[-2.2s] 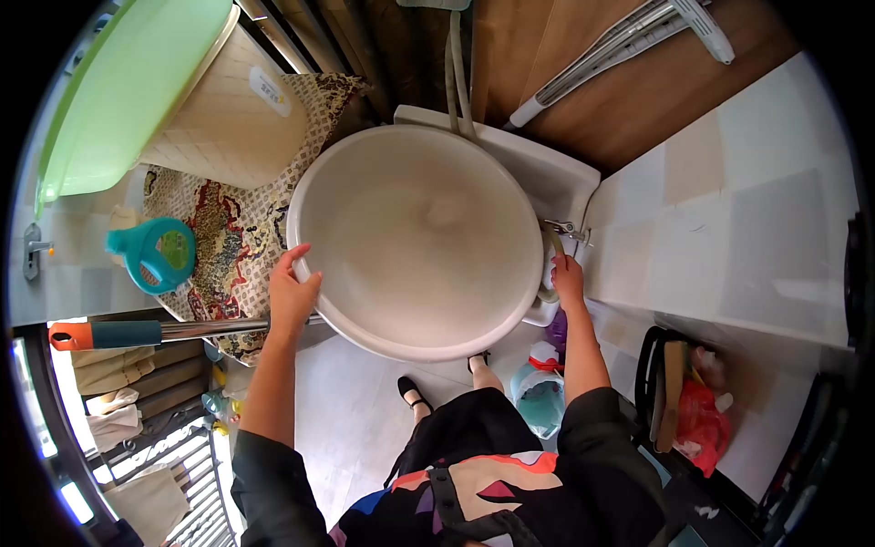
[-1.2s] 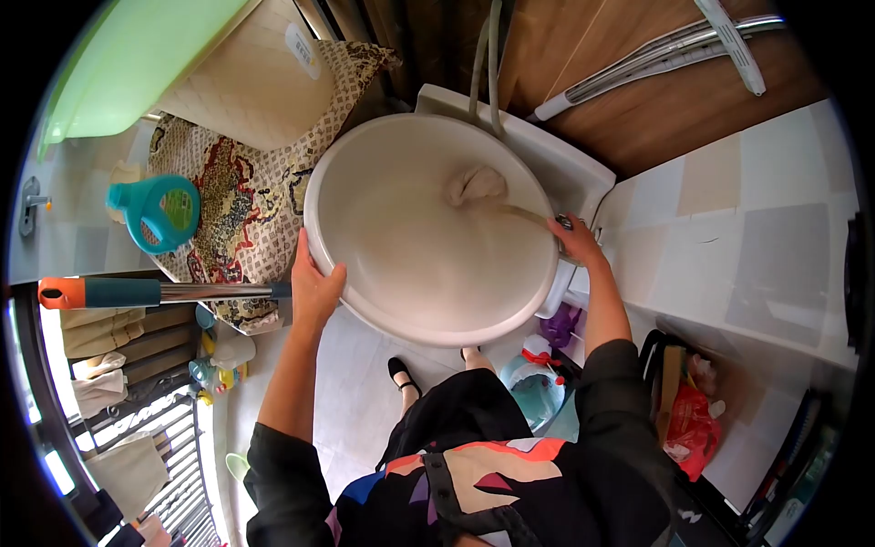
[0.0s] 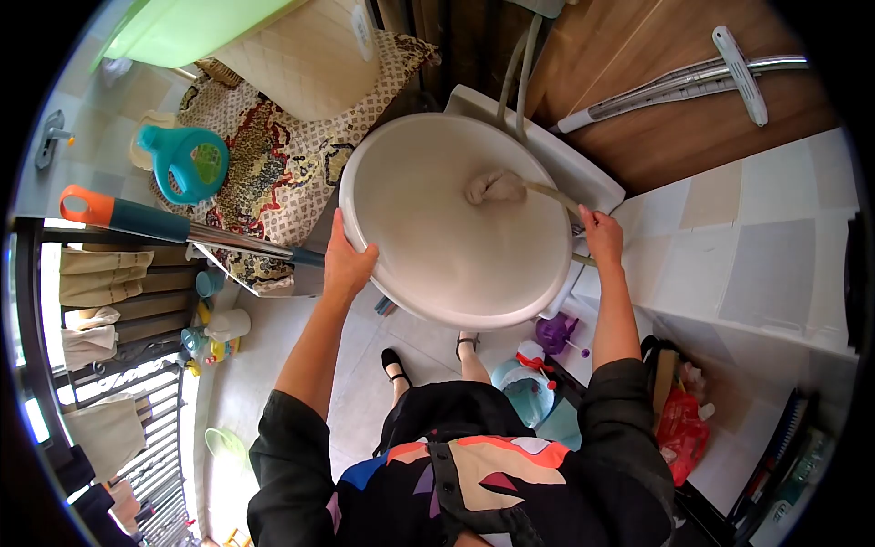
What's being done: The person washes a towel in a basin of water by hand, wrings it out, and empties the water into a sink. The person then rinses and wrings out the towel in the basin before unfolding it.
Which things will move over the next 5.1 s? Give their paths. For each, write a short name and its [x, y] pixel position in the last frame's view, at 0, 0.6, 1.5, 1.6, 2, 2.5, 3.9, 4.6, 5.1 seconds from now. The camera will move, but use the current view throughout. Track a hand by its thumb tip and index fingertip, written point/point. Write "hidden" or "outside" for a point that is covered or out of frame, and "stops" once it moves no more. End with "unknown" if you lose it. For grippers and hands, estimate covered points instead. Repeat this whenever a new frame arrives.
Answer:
beige tap hose: [558, 197] [544, 207] [537, 204] [537, 204] [538, 202] [550, 212] [551, 224] [551, 223] [543, 207]
left hand: [372, 246]/[338, 212] [367, 252]/[335, 219] [374, 255]/[340, 222] [374, 257]/[339, 224] [377, 257]/[345, 225] [382, 255]/[348, 226] [379, 263]/[344, 231] [363, 280]/[328, 249] [362, 281]/[327, 250]
right hand: [583, 208]/[587, 222] [563, 209]/[574, 223] [551, 206]/[563, 219] [553, 206]/[565, 219] [553, 203]/[566, 214] [570, 216]/[580, 228] [569, 233]/[575, 241] [570, 229]/[569, 248] [569, 216]/[570, 236]

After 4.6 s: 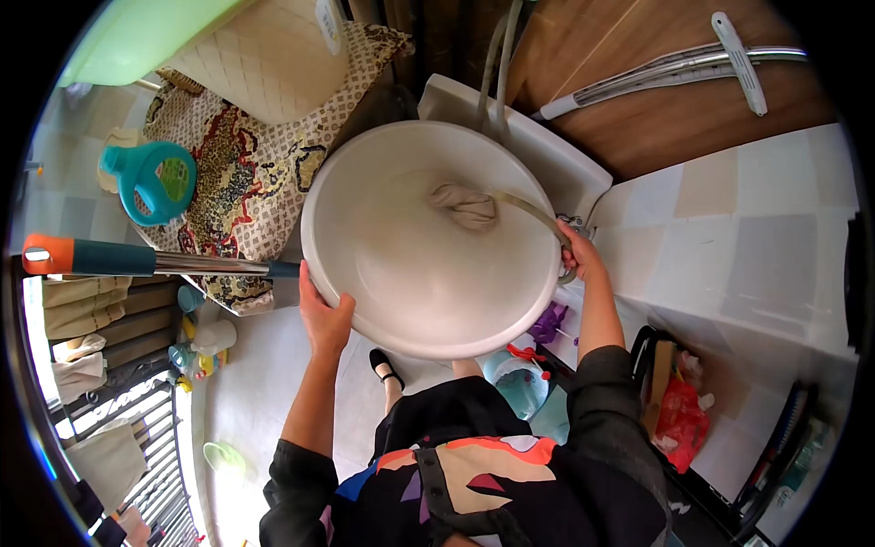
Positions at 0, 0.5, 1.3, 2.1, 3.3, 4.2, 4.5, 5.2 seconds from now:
large white plastic basin: [431, 239] [430, 238] [419, 245] [392, 346] [268, 386] [264, 375] [277, 365] [277, 365]
light grey towel: [465, 206] [465, 206] [465, 206] [465, 206] [465, 206] [465, 206] [278, 336] [267, 368]
beige tap hose: [539, 216] [529, 200] hidden hidden hidden hidden hidden hidden
left hand: [345, 292]/[305, 262] [344, 293]/[304, 263] [339, 303]/[298, 273] [309, 415]/[270, 382] [259, 426]/[254, 422] [262, 404]/[253, 401] [276, 375]/[268, 369] [262, 372]/[260, 368]
right hand: [559, 221]/[559, 241] [558, 207]/[560, 228] [539, 206]/[521, 211] [545, 296]/[553, 281] [293, 350]/[298, 340] [278, 344]/[268, 337] [289, 345]/[288, 334] [262, 363]/[263, 359]

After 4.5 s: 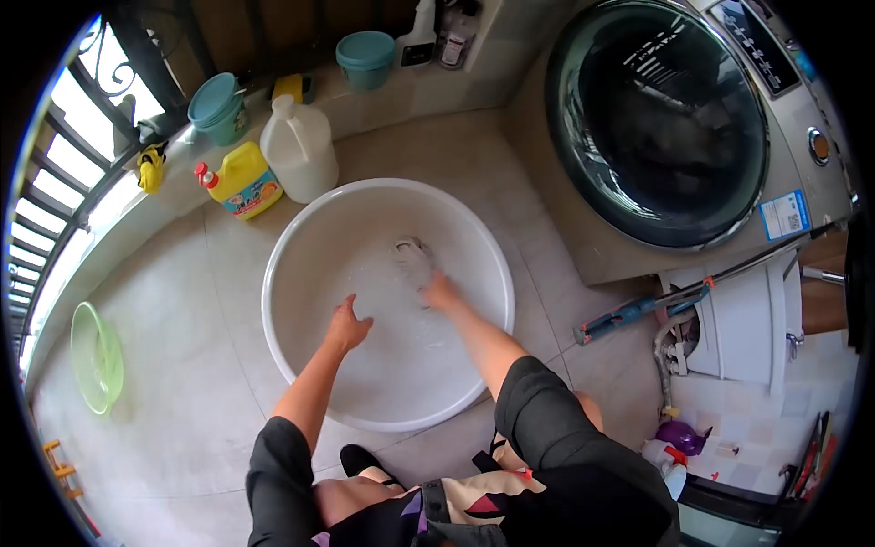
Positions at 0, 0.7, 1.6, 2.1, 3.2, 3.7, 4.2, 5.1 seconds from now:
light grey towel: [414, 263] [374, 293] [376, 290] [342, 290] [364, 285] [344, 306] [341, 311] [373, 290]
left hand: [367, 320]/[352, 295] [340, 291]/[339, 281] [305, 292]/[292, 273] [338, 295]/[341, 300] [359, 314]/[342, 295] [358, 309]/[349, 295] [334, 301]/[349, 293] [362, 301]/[360, 296]
right hand: [425, 290]/[432, 273] [404, 274]/[392, 268] [434, 269]/[441, 248] [356, 302]/[362, 268] [406, 262]/[411, 259] [377, 296]/[382, 297] [347, 341]/[352, 341] [398, 275]/[402, 263]

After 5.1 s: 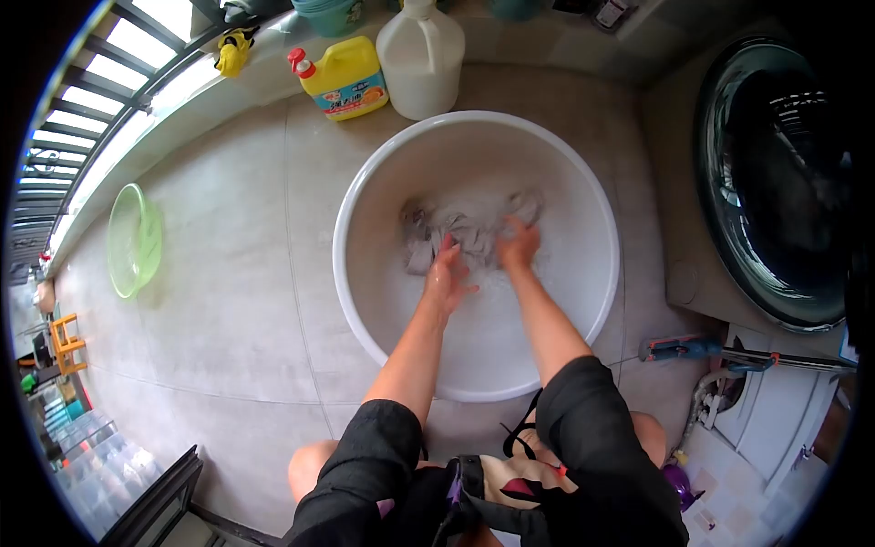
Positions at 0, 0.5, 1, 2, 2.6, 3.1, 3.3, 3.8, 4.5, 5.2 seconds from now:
light grey towel: [468, 235] [474, 243] [472, 252] [436, 270] [444, 275] [440, 245] [449, 247] [442, 246] [455, 252] [448, 256]
left hand: [456, 247]/[453, 238] [461, 253]/[456, 245] [476, 272]/[482, 248] [438, 249]/[450, 249] [443, 250]/[454, 249] [443, 237]/[436, 224] [474, 256]/[471, 234] [447, 255]/[444, 241] [465, 253]/[468, 244] [466, 248]/[471, 237]
right hand: [498, 227]/[506, 215] [520, 218]/[529, 214] [499, 238]/[500, 253] [437, 284]/[445, 259] [444, 283]/[446, 270] [440, 273]/[452, 244] [478, 226]/[488, 224] [441, 272]/[450, 255] [482, 232]/[498, 233] [470, 237]/[477, 228]

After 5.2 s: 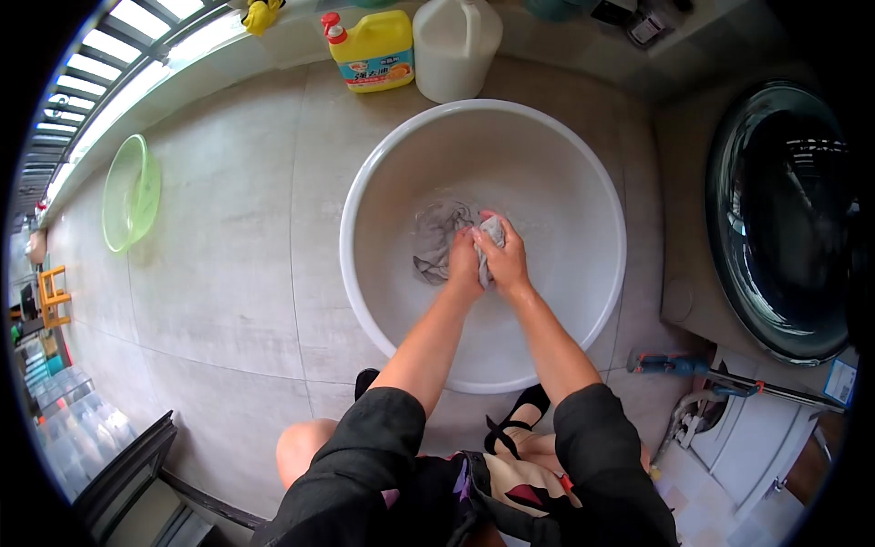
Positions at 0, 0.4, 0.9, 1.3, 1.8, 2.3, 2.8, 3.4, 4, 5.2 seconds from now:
light grey towel: [457, 241] [462, 255] [503, 271] [487, 238] [488, 244] [485, 244] [509, 213] [526, 206] [514, 239] [517, 270]
left hand: [475, 235]/[481, 225] [487, 236]/[486, 245] [518, 311]/[524, 296] [488, 265]/[491, 241] [478, 255]/[469, 232] [479, 252]/[471, 225] [471, 251]/[459, 209] [506, 232]/[475, 186] [500, 269]/[505, 230] [521, 244]/[533, 252]
right hand: [484, 224]/[490, 217] [518, 223]/[505, 235] [517, 229]/[511, 215] [494, 247]/[524, 228] [529, 220]/[533, 231] [492, 257]/[483, 230] [544, 212]/[531, 187] [562, 214]/[552, 173] [555, 204]/[538, 188] [537, 205]/[532, 194]

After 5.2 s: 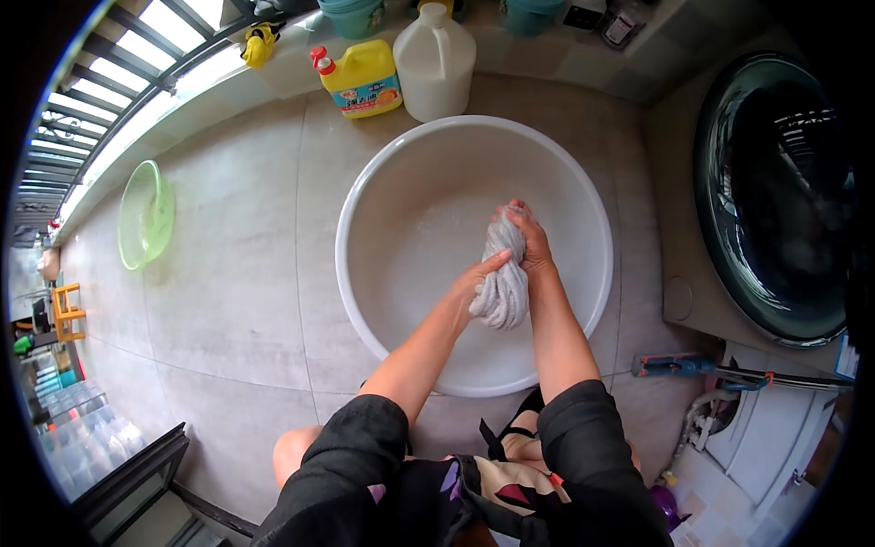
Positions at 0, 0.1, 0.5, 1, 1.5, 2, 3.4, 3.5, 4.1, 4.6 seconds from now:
light grey towel: [502, 273] [501, 275] [489, 283] [507, 292] [513, 305] [499, 275] [526, 343] [519, 347] [489, 269] [509, 308]
left hand: [501, 247]/[516, 256] [509, 252]/[512, 257] [503, 278]/[483, 269] [509, 254]/[543, 276] [525, 286]/[523, 286] [496, 259]/[495, 253] [534, 371]/[553, 362] [535, 380]/[546, 371] [488, 269]/[487, 240] [518, 284]/[544, 316]
right hand: [516, 210]/[513, 201] [502, 214]/[507, 205] [487, 235]/[497, 224] [547, 220]/[528, 212] [499, 239]/[491, 237] [502, 229]/[499, 204] [495, 279]/[474, 283] [484, 291]/[465, 297] [510, 216]/[499, 222] [530, 218]/[489, 222]

